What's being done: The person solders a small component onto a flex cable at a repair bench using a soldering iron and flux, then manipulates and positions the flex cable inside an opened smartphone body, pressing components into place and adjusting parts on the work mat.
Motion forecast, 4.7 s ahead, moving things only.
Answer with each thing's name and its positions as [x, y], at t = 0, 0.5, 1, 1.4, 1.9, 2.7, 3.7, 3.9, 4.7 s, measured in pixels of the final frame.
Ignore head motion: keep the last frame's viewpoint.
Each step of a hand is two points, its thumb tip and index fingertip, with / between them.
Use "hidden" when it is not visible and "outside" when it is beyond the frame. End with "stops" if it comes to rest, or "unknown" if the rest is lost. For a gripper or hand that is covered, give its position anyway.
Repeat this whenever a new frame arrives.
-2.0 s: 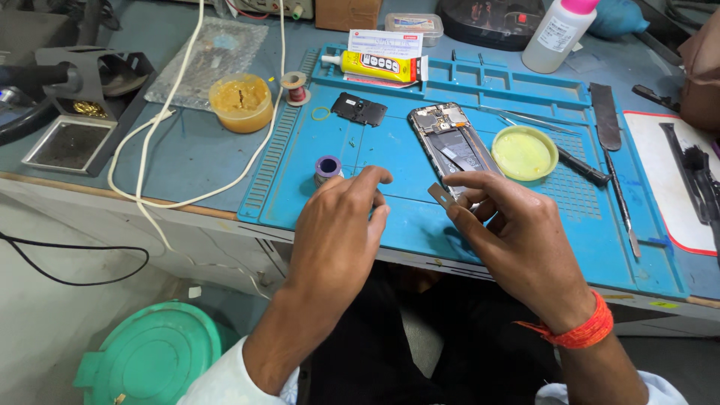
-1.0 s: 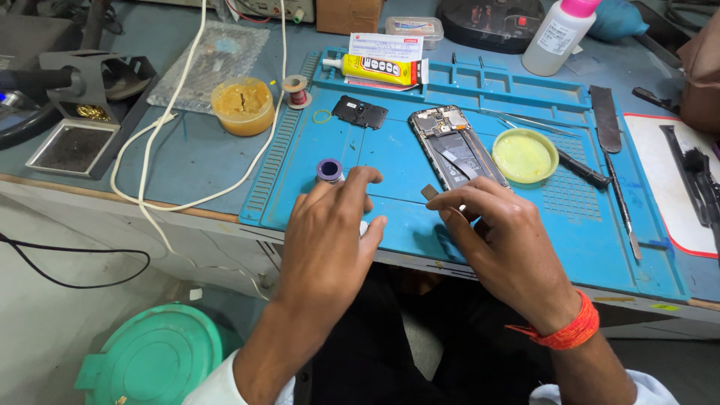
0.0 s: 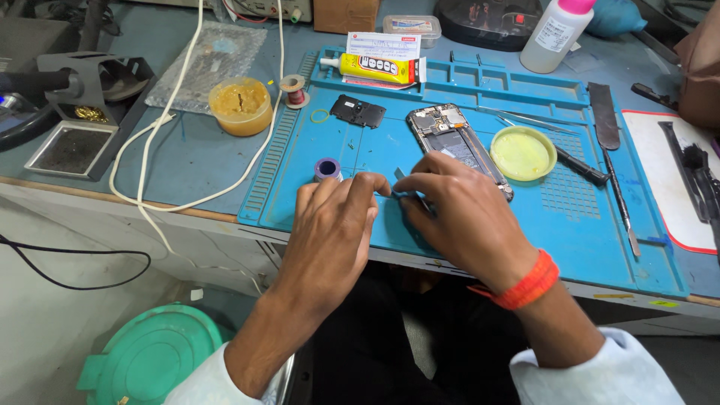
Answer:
flat metal blade: [405, 180] [410, 190] [416, 200] [417, 201] [432, 194] [420, 225] [424, 226] [435, 217] [434, 236]
left hand: [373, 210]/[383, 189] [376, 214]/[381, 178] [394, 224]/[391, 218] [399, 231]/[399, 209] [400, 221]/[393, 220] [399, 225]/[394, 220] [391, 242]/[406, 224] [386, 245]/[403, 225] [377, 245]/[404, 231]
right hand: [407, 206]/[399, 190] [387, 206]/[395, 198] [409, 224]/[416, 213] [412, 224]/[416, 214] [438, 214]/[437, 199] [429, 237]/[429, 226] [434, 242]/[433, 226] [446, 227]/[446, 215] [445, 252]/[445, 233]

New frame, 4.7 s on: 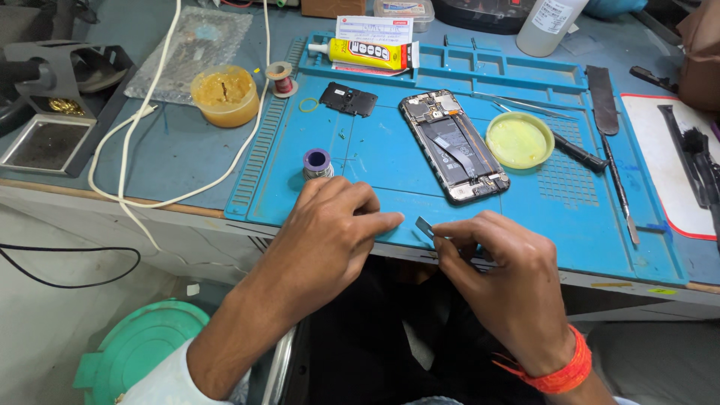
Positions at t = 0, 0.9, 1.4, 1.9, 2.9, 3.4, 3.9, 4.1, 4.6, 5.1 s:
flat metal blade: [429, 230] [423, 226] [419, 227] [419, 227] [417, 224] [422, 219] [416, 223] [426, 215] stops
left hand: [369, 240]/[397, 225] [372, 238]/[404, 224] [372, 240]/[401, 223] [373, 241]/[402, 224] [373, 240]/[402, 223] [375, 240]/[402, 224] [372, 240]/[401, 223] [371, 244]/[402, 222] [365, 232]/[377, 200] [388, 224]/[381, 217]
right hand: [440, 246]/[440, 226] [434, 241]/[434, 227] [428, 243]/[431, 228] [429, 242]/[432, 227] [429, 241]/[429, 224] [430, 236]/[433, 219] [429, 239]/[429, 223] [437, 230]/[436, 214] stops

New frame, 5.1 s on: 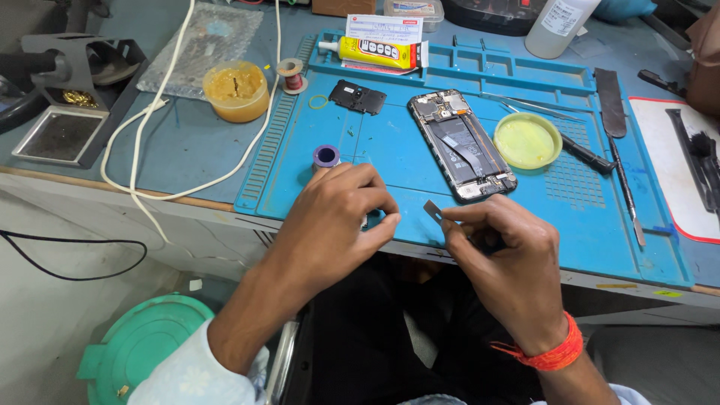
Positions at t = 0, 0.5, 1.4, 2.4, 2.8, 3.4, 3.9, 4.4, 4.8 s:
flat metal blade: [436, 214] [413, 216] [420, 213] [428, 209] [430, 203] [418, 208] [430, 204] [426, 215] [428, 213]
left hand: [396, 221]/[389, 214] [399, 218]/[394, 214] [400, 219]/[389, 221] [399, 217]/[388, 218] [397, 213]/[391, 211] [399, 222]/[394, 213] [394, 232]/[402, 218] [390, 241]/[402, 216] [390, 243]/[404, 219]
right hand: [447, 225]/[448, 211] [424, 233]/[426, 218] [429, 230]/[431, 215] [438, 226]/[439, 210] [440, 217]/[440, 201] [429, 221]/[428, 207] [441, 216]/[440, 200] [437, 232]/[437, 218] [438, 228]/[438, 214]

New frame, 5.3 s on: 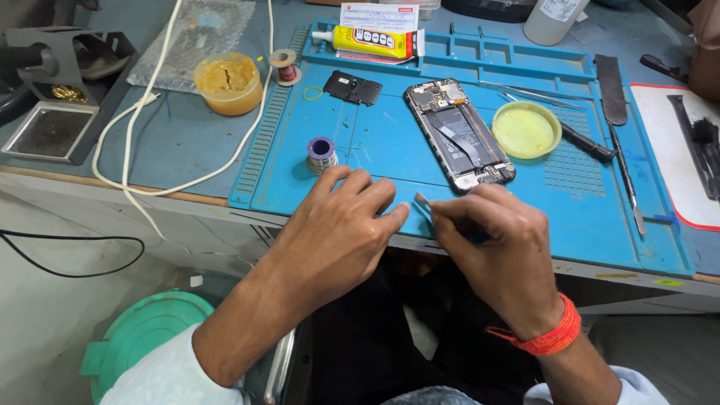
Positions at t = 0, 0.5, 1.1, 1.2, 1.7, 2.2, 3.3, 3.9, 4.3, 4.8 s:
flat metal blade: [424, 202] [437, 191] [421, 172] [420, 170] [435, 184] [446, 167] [431, 201] [445, 177] [431, 179] [422, 179]
left hand: [386, 229]/[401, 212] [395, 213]/[392, 204] [396, 206]/[392, 200] [395, 206]/[390, 201] [402, 199]/[397, 189] [403, 204]/[394, 202] [401, 205]/[394, 202] [401, 197]/[402, 187] [401, 197]/[398, 178] [402, 201]/[400, 188]
right hand: [437, 218]/[434, 204] [448, 201]/[447, 186] [413, 201]/[410, 183] [412, 194]/[409, 179] [420, 194]/[422, 178] [449, 193]/[436, 178] [440, 212]/[441, 199] [446, 196]/[456, 162] [422, 205]/[418, 187] [419, 198]/[418, 185]

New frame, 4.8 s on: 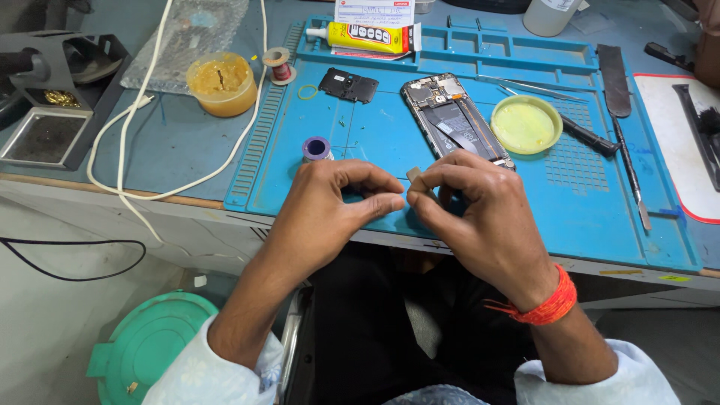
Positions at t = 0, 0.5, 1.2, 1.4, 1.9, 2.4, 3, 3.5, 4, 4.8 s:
flat metal blade: [419, 179] [448, 168] [419, 201] [424, 192] [417, 202] [417, 198] [416, 198] [420, 195] [416, 198] [427, 198]
left hand: [399, 201]/[397, 188] [396, 198]/[388, 194] [395, 189]/[386, 189] [398, 186]/[388, 187] [401, 192]/[390, 189] [397, 196]/[386, 194] stops
right hand: [416, 198]/[415, 185] [450, 192]/[442, 176] [429, 211]/[429, 197] [436, 205]/[436, 191] [429, 219]/[429, 203] [426, 214]/[428, 202] [428, 216]/[430, 200] [430, 210]/[430, 195] [428, 212]/[427, 200] [438, 206]/[434, 190]

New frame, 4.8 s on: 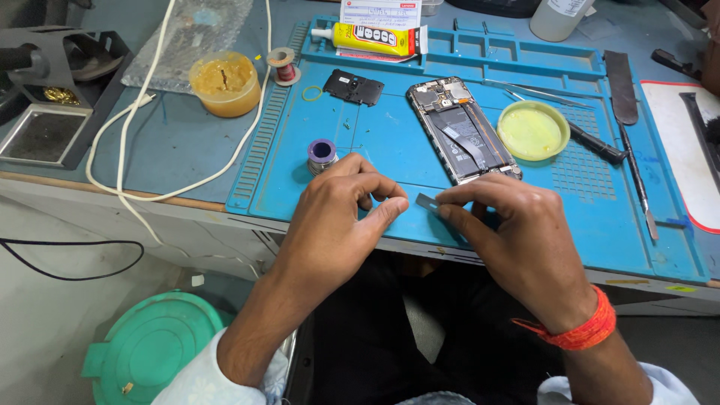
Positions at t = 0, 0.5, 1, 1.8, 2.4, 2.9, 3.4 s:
short piece of thin wire: [412, 204] hidden hidden [217, 61] [222, 61] [344, 9] [539, 159]
left hand: [403, 205]/[401, 202] [290, 150]/[291, 121] [233, 97]/[130, 7] [232, 93]/[163, 29] [231, 92]/[160, 27] [224, 69]/[154, 11] [489, 185]/[494, 124]
right hand: [445, 215]/[441, 199] [421, 189]/[418, 167] [213, 62]/[212, 43] [222, 47]/[225, 48] [234, 52]/[233, 51] [361, 2]/outside [568, 168]/[562, 156]

